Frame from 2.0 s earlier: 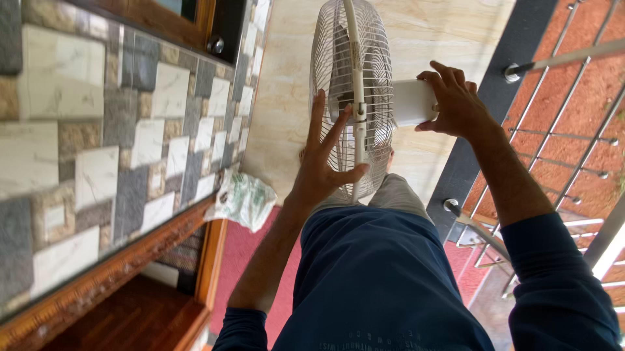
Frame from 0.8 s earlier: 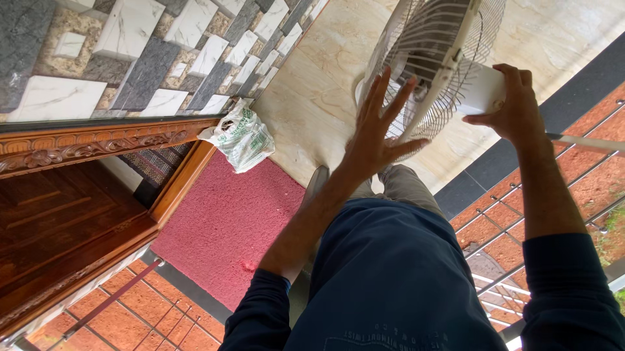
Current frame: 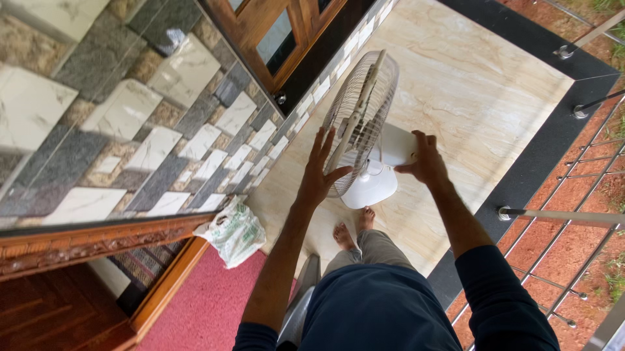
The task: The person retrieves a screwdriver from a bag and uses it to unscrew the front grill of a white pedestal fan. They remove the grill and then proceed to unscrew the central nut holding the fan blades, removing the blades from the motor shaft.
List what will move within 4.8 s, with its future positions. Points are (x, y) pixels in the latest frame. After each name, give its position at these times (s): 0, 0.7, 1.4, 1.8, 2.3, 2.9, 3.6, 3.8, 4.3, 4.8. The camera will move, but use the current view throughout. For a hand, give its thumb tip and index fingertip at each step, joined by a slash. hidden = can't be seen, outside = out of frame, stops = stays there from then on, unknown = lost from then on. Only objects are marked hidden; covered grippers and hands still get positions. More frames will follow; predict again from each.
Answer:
white pedestal fan: (371, 137) (372, 127) (385, 134) (381, 142) (333, 140) stops
white sack with green print: (234, 233) (234, 233) (234, 233) (234, 233) (234, 233) (234, 233) (239, 202) (244, 202) (256, 191) (265, 194)
brown paper bag with rope handles: hidden hidden hidden hidden hidden hidden hidden (248, 209) (265, 202) (269, 214)
left hand: (353, 170)/(332, 129) (351, 161)/(335, 119) (347, 175)/(319, 143) (310, 193)/(293, 165) (246, 228)/(240, 221) (230, 201)/(222, 192) (234, 218)/(235, 219) (244, 228)/(240, 231) (254, 222)/(250, 224) (254, 223)/(250, 223)
right hand: (396, 172)/(414, 133) (396, 168)/(421, 132) (394, 183)/(425, 158) (403, 184)/(435, 177) (316, 226)/(320, 223) (304, 224)/(306, 225) (287, 226)/(288, 229) (280, 220)/(282, 222) (280, 212)/(286, 210) (290, 218)/(293, 221)

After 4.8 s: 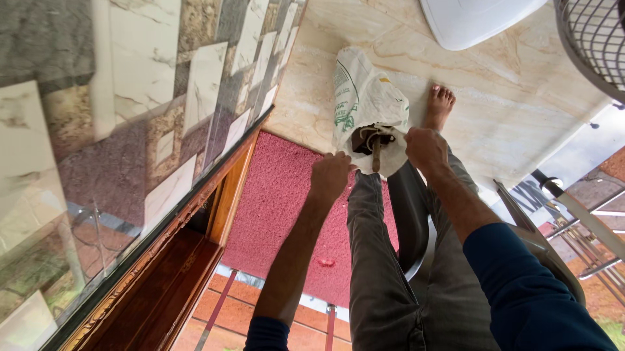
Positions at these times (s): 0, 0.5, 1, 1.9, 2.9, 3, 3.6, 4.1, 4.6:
white sack with green print: (369, 112) (372, 117) (366, 115) (375, 129) outside hidden hidden hidden outside
brown paper bag with rope handles: (369, 139) (369, 146) (364, 146) (358, 152) (452, 128) (516, 153) hidden outside outside
left hand: (355, 165)/(346, 164) (354, 163)/(342, 168) (353, 169)/(349, 168) (342, 166)/(335, 166) (365, 117)/(356, 101) (388, 133)/(365, 105) outside outside outside
right hand: (406, 136)/(411, 139) (418, 152)/(416, 159) (409, 153)/(429, 139) (418, 135)/(422, 138) (436, 224)/(422, 220) (434, 227)/(422, 221) outside outside outside

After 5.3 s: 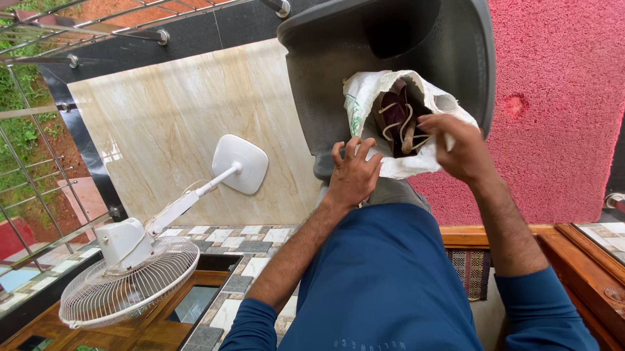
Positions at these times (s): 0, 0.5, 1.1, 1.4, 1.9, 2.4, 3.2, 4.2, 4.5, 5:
white sack with green print: (400, 119) (407, 122) (408, 124) (406, 119) (405, 114) (402, 117) (413, 108) (384, 104) (384, 107) (399, 107)
brown paper bag with rope handles: (398, 117) (398, 117) (398, 117) (398, 117) (398, 117) (398, 117) (414, 104) (423, 101) (442, 110) (467, 130)
left hand: (381, 164)/(378, 160) (354, 173)/(359, 166) (401, 173)/(396, 163) (394, 140)/(408, 126) (380, 140)/(379, 137) (369, 124)/(368, 119) (376, 139)/(385, 137) (362, 152)/(367, 115) (362, 153)/(370, 113) (381, 152)/(351, 129)
right hand: (431, 133)/(423, 126) (471, 143)/(467, 138) (430, 200)/(401, 188) (407, 182)/(394, 171) (432, 169)/(428, 141) (405, 146)/(414, 117) (393, 119)/(393, 131) (544, 92)/(517, 135) (597, 120)/(558, 155) (566, 144)/(535, 169)

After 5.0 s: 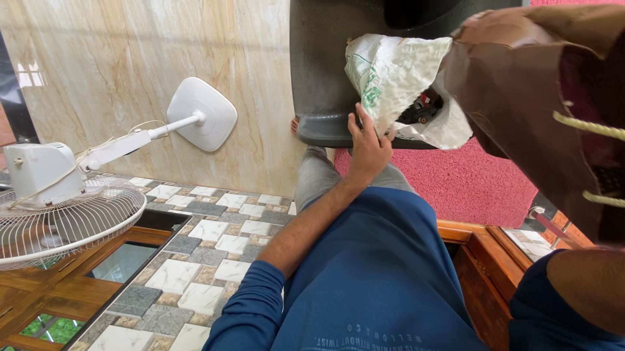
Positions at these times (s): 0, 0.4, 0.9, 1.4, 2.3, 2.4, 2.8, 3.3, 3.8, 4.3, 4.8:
white sack with green print: (405, 88) (467, 138) (469, 82) stops
brown paper bag with rope handles: (542, 107) (345, 97) (318, 74) (352, 72) (333, 78) (335, 76) (357, 66) (355, 66) (358, 67) (367, 72) (369, 161)
small yellow-handled screwdriver: hidden hidden hidden hidden hidden hidden hidden hidden hidden (379, 102) (343, 159)
left hand: (384, 134)/(355, 106) (477, 180)/(502, 151) (336, 123)/(328, 100) (360, 99)/(367, 89) (317, 105)/(302, 97) (326, 96)/(299, 89) (329, 88)/(321, 70) (337, 90)/(325, 71) (334, 92)/(324, 73) (350, 98)/(336, 84) (320, 152)/(323, 143)
right hand: (605, 139)/(564, 163) (448, 101)/(425, 128) (331, 82)/(331, 89) (378, 92)/(380, 92) (349, 124)/(326, 104) (353, 127)/(333, 114) (375, 93)/(380, 59) (352, 86)/(352, 83) (356, 78)/(365, 78) (392, 106)/(392, 109) (358, 166)/(359, 173)

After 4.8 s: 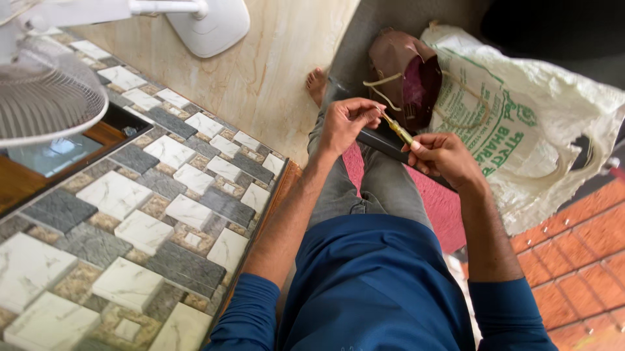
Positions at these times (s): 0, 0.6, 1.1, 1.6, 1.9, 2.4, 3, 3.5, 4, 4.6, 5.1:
white pedestal fan: (44, 54) (44, 54) (44, 54) (44, 54) (44, 54) (83, 73) (96, 86) (97, 85) (89, 93) (88, 95) (81, 93)
small yellow-handled screwdriver: (398, 130) (310, 214) (229, 218) (112, 163) (48, 136) (55, 116) (75, 71) (53, 45) (41, 11) (71, 20) (91, 29)
left hand: (379, 112)/(383, 103) (287, 216)/(295, 215) (210, 223)/(222, 226) (93, 186)/(105, 181) (82, 164)/(75, 155) (13, 135)/outside (32, 129)/outside (35, 109)/outside outside outside outside
right hand: (412, 143)/(406, 152) (318, 219)/(315, 214) (232, 222)/(236, 219) (106, 169)/(131, 177) (61, 168)/(45, 131) (73, 149)/(43, 110) (101, 98)/(56, 67) (78, 64)/(24, 40) (59, 41)/(42, 24) (82, 42)/(82, 29) (102, 45)/(102, 35)

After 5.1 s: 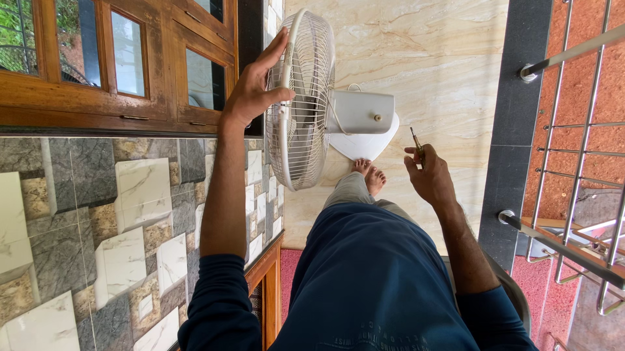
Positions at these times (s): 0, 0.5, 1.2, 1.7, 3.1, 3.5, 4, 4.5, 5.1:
white pedestal fan: (324, 107) (331, 102) (331, 109) (327, 107) (337, 92) (334, 94) (319, 111) (325, 120) (323, 107)
small yellow-handled screwdriver: (417, 146) (409, 145) (408, 145) (397, 95) (368, 145) (361, 148) (400, 103) (405, 67) (430, 161)
left hand: (294, 97)/(286, 38) (306, 77)/(321, 19) (301, 98)/(299, 68) (336, 130)/(270, 92) (301, 98)/(328, 37) (293, 103)/(321, 38) (315, 147)/(287, 86) (319, 168)/(321, 121) (307, 157)/(300, 111)
right hand: (408, 158)/(418, 159) (401, 155)/(411, 157) (397, 155)/(404, 158) (390, 115)/(399, 81) (350, 170)/(372, 141) (349, 169)/(370, 145) (383, 119)/(399, 92) (385, 89)/(407, 80) (417, 161)/(428, 171)

